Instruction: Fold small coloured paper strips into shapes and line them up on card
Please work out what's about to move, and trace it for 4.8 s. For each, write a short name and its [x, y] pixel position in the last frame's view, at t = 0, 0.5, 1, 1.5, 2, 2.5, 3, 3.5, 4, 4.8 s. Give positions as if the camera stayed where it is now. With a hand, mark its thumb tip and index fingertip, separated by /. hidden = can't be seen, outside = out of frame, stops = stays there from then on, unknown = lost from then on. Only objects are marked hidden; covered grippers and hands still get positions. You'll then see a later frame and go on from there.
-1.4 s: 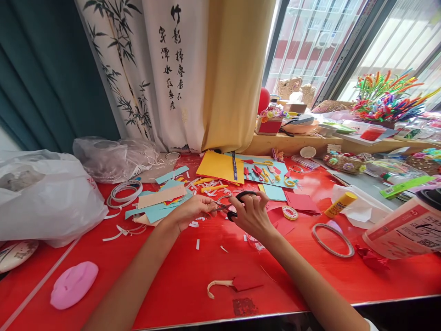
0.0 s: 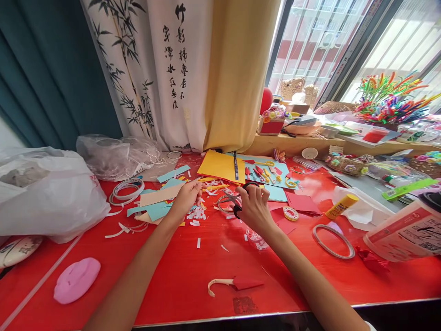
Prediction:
black-handled scissors: [235, 200] [235, 201] [236, 200] [236, 199] [237, 200] [237, 200] [238, 197] [238, 198] [246, 195] [251, 193]
left hand: [204, 184]/[206, 189] [207, 187]/[208, 190] [199, 182]/[198, 195] [202, 189]/[208, 186] [210, 189]/[208, 202] [208, 189]/[209, 199] [208, 189]/[213, 190] [210, 190]/[213, 200] [227, 194]/[227, 223] [229, 197]/[232, 225]

